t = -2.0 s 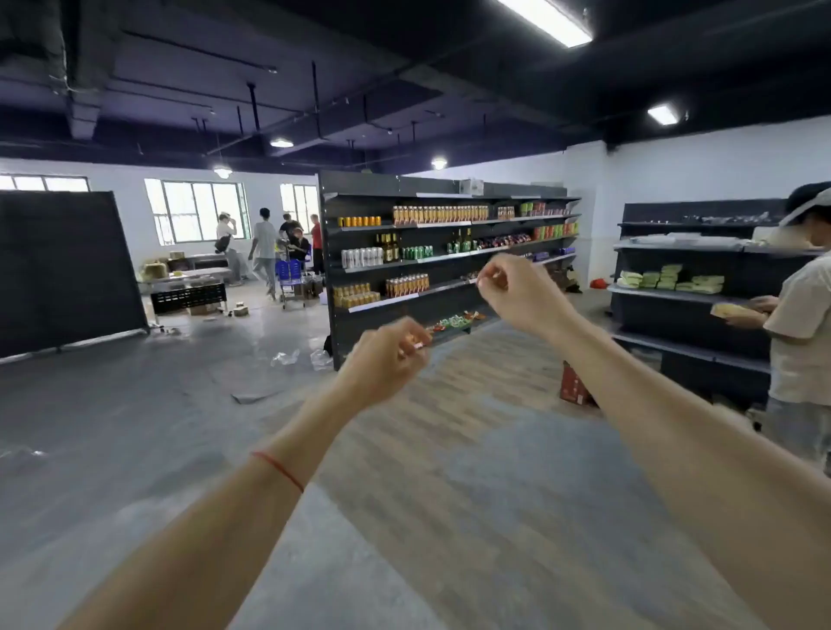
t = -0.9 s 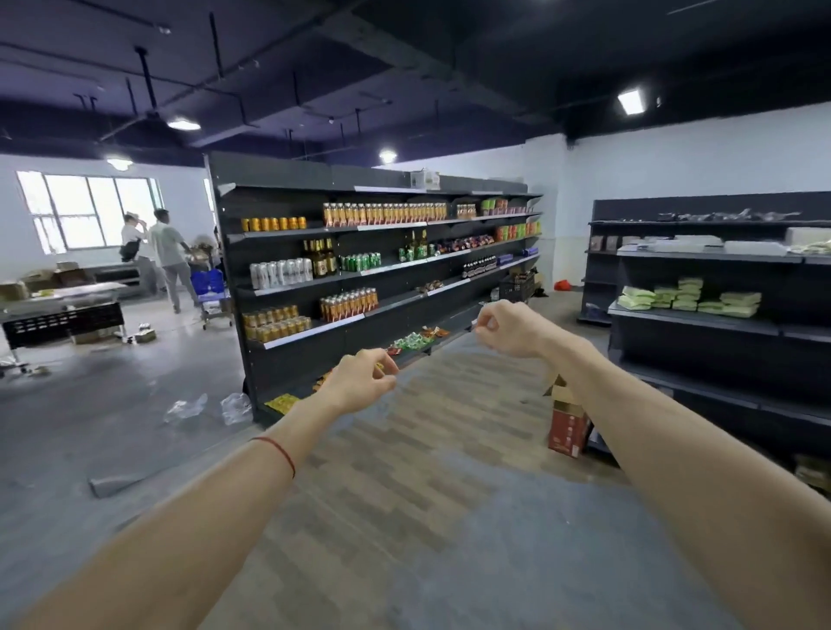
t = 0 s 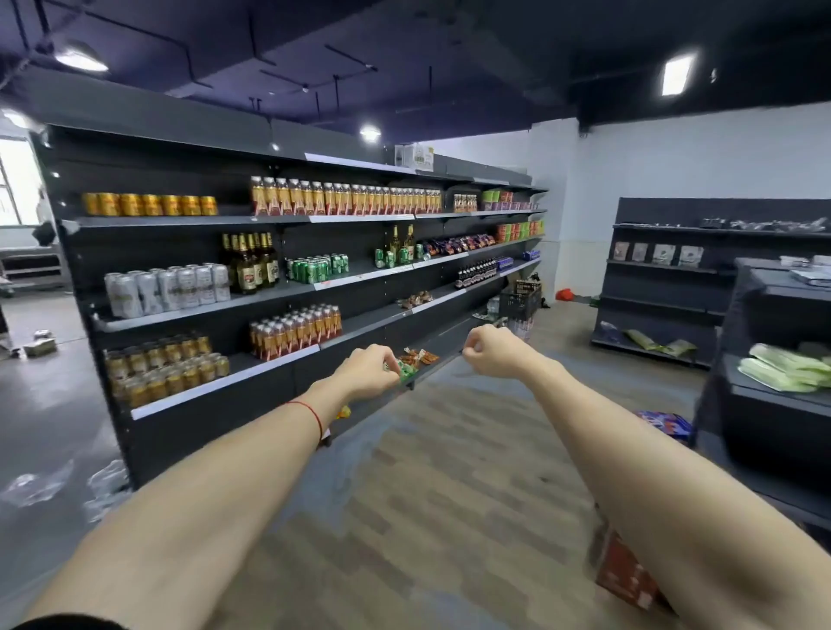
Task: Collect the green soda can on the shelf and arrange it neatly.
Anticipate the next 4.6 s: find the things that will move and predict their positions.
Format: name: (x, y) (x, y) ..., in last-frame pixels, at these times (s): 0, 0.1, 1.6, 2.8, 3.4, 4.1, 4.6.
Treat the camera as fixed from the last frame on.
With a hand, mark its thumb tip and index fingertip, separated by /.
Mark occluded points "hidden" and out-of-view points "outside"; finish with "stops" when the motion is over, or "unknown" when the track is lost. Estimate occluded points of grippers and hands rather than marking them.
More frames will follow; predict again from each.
green soda can: hidden hidden (441, 236) (429, 255) (423, 248) stops
left hand: (396, 380)/(401, 377) (404, 351)/(410, 349) (425, 259)/(426, 258) (422, 254)/(423, 252) (417, 256)/(418, 254) (385, 241)/(386, 242) (373, 268)/(375, 268)
right hand: (471, 349)/(470, 358) (466, 331)/(465, 340) (445, 258)/(447, 262) (422, 249)/(429, 253) (418, 255)/(419, 249) stops

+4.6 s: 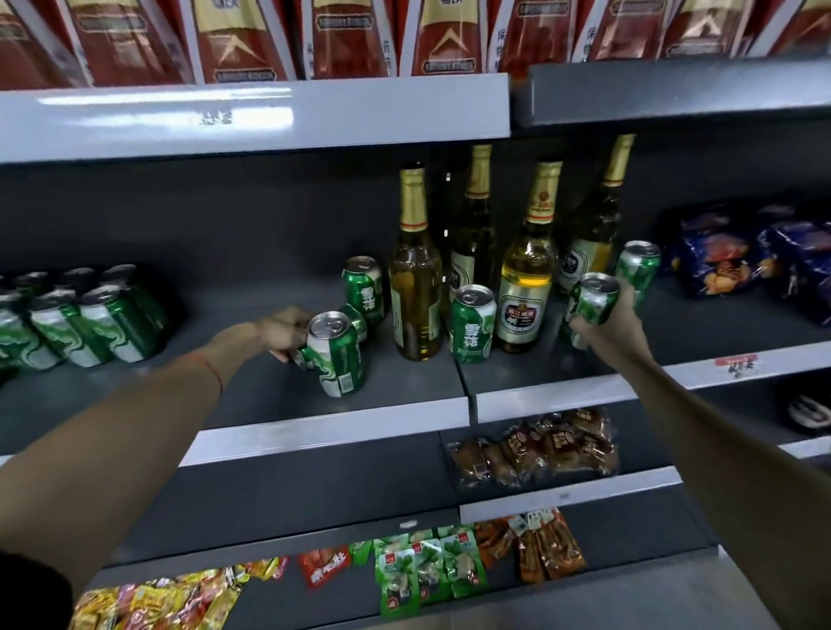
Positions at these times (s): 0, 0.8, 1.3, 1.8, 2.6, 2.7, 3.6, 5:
green soda can: (590, 309) (590, 308) (589, 310) (591, 310) (593, 311) (591, 311) (346, 349) (71, 364)
green soda can: (325, 338) (320, 296) (310, 284) (309, 303) (306, 319) stops
green soda can: (335, 353) (335, 353) (335, 353) (335, 353) (335, 353) (331, 361) (209, 392) outside
left hand: (303, 340)/(314, 339) (331, 320)/(308, 293) (325, 290)/(295, 271) (320, 317)/(314, 286) (309, 319)/(291, 330) (357, 325)/(307, 329) (218, 347)/(167, 349) outside
right hand: (577, 321)/(607, 283) (573, 323)/(603, 283) (574, 324)/(603, 284) (576, 324)/(605, 285) (572, 307)/(603, 277) (570, 306)/(595, 279) (317, 359)/(328, 322) (25, 393)/(63, 330)

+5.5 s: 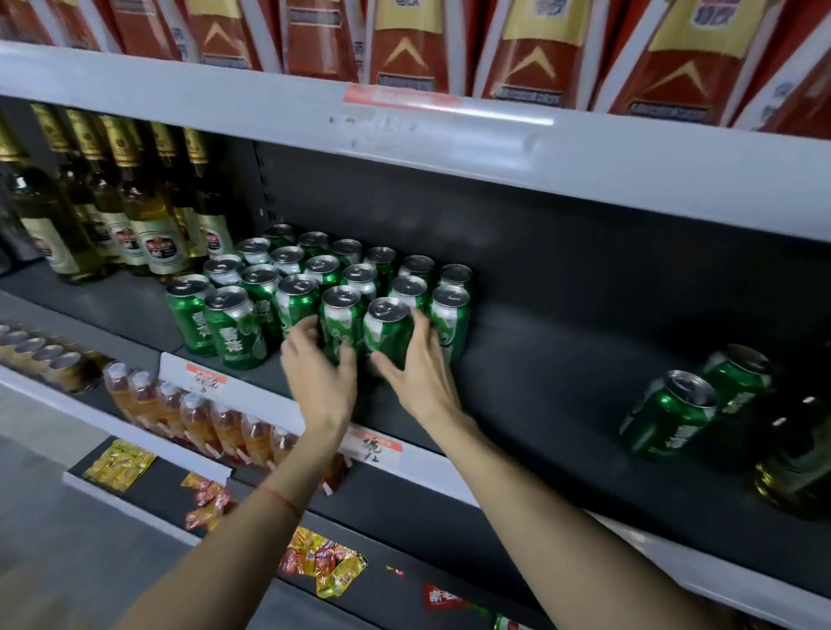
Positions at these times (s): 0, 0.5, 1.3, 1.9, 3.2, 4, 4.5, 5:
green soda can: (669, 414) (669, 414) (684, 446) (511, 390) (275, 333) stops
green soda can: outside outside outside (737, 444) (414, 342) stops
green soda can: (732, 381) (732, 381) (732, 381) (732, 381) (732, 381) (733, 378) outside outside
left hand: (346, 345)/(316, 322) (641, 407)/(620, 367) (747, 462)/(688, 409) (556, 385)/(503, 347) (343, 358)/(323, 340) (783, 397)/(728, 365) outside outside
right hand: (375, 353)/(413, 306) (652, 420)/(673, 390) outside (678, 457)/(768, 411) (437, 369)/(477, 334) outside outside outside

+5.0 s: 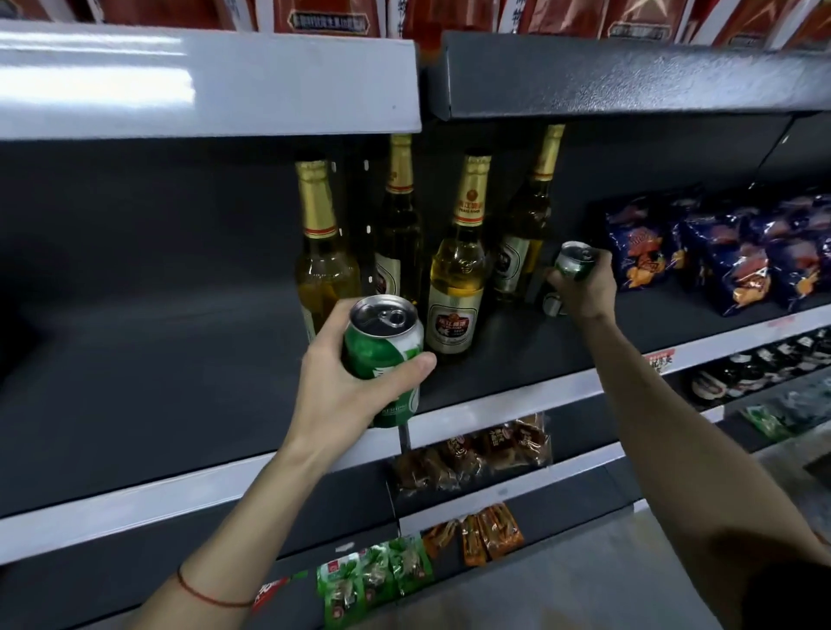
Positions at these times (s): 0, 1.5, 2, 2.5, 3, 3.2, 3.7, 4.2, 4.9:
green soda can: (384, 360) outside outside hidden hidden hidden hidden hidden hidden
green soda can: (569, 277) outside outside hidden hidden hidden hidden hidden hidden
green soda can: hidden hidden hidden hidden hidden hidden (487, 283) (539, 292) (51, 501)
left hand: (434, 362)/(399, 315) outside outside (87, 421)/(72, 403) (387, 370)/(379, 344) (436, 343)/(426, 324) (470, 330)/(465, 322) (492, 387)/(483, 383) (61, 597)/(64, 577)
right hand: (550, 274)/(581, 257) outside outside (138, 401)/(198, 364) (438, 347)/(469, 331) (485, 336)/(523, 303) (467, 305)/(482, 260) (502, 306)/(508, 260) (44, 514)/(48, 427)

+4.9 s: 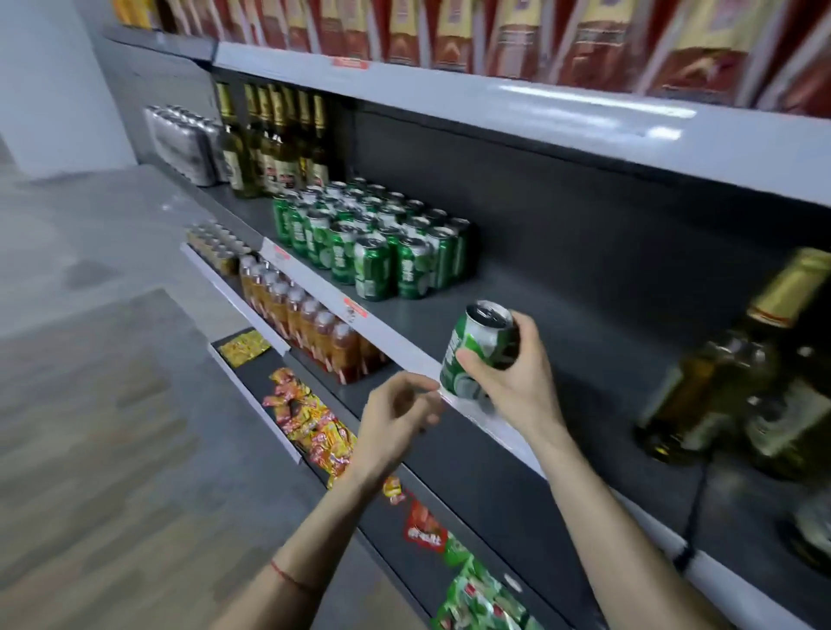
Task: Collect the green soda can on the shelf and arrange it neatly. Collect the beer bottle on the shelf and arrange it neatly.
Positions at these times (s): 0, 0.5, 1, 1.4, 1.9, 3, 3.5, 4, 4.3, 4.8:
green soda can: (478, 351) (386, 273) (383, 266) hidden hidden hidden hidden hidden hidden hidden
gold-necked beer bottle: (721, 377) (721, 377) (721, 377) (721, 377) (711, 379) (171, 236) (162, 159) (195, 132) (214, 128) (227, 127)
gold-necked beer bottle: (795, 409) (795, 409) (795, 409) (795, 409) outside (258, 241) (221, 163) (226, 136) (248, 139) (268, 144)
left hand: (433, 399)/(436, 393) (328, 329)/(334, 329) (408, 333)/(419, 329) (709, 374)/(685, 325) (774, 411)/(739, 364) (199, 230)/(185, 211) (186, 160)/(169, 143) (220, 141)/(204, 121) (239, 140)/(227, 127) (252, 146)/(247, 129)
right hand: (460, 356)/(488, 318) (375, 277)/(406, 255) (429, 288)/(456, 271) (788, 406)/(810, 392) outside (240, 228)/(251, 227) (211, 158)/(213, 153) (230, 135)/(232, 130) (260, 140)/(261, 135) (281, 139)/(285, 146)

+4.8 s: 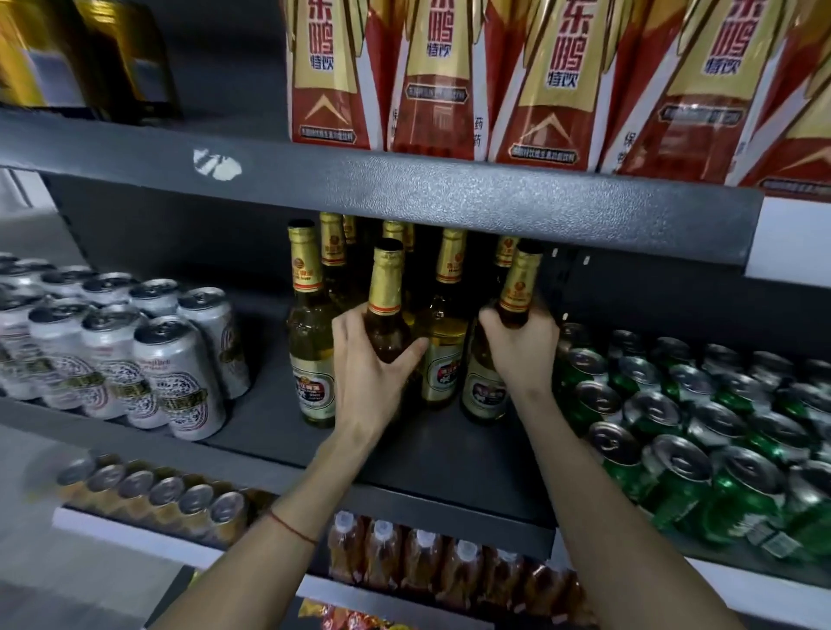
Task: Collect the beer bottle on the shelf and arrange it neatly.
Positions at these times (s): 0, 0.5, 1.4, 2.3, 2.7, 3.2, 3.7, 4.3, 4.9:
left hand: (422, 343)/(377, 306) (406, 325)/(359, 288) outside outside outside outside outside unknown
right hand: (485, 312)/(496, 323) (479, 292)/(494, 298) outside unknown

